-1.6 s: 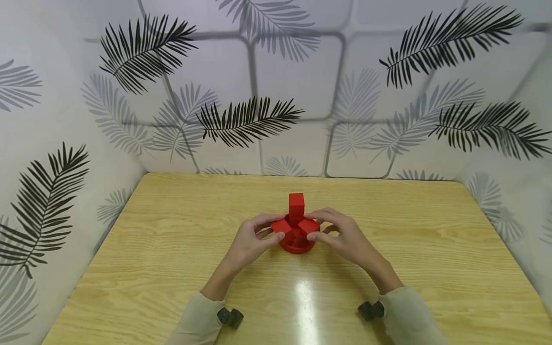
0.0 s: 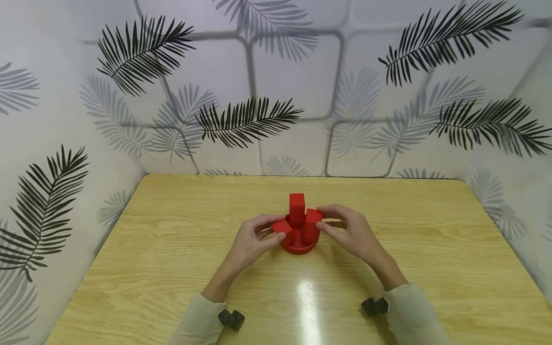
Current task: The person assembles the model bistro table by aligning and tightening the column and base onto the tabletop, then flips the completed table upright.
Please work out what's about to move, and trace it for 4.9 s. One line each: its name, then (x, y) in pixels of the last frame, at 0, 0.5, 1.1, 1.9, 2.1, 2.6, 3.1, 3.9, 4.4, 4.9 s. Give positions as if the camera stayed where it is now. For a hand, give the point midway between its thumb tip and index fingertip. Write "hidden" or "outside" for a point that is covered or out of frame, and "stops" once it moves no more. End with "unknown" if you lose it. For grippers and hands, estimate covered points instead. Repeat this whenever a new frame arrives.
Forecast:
right hand: (315, 215) (314, 218) (313, 221) (311, 221) (311, 221) (311, 221) (311, 221) (307, 227) stops

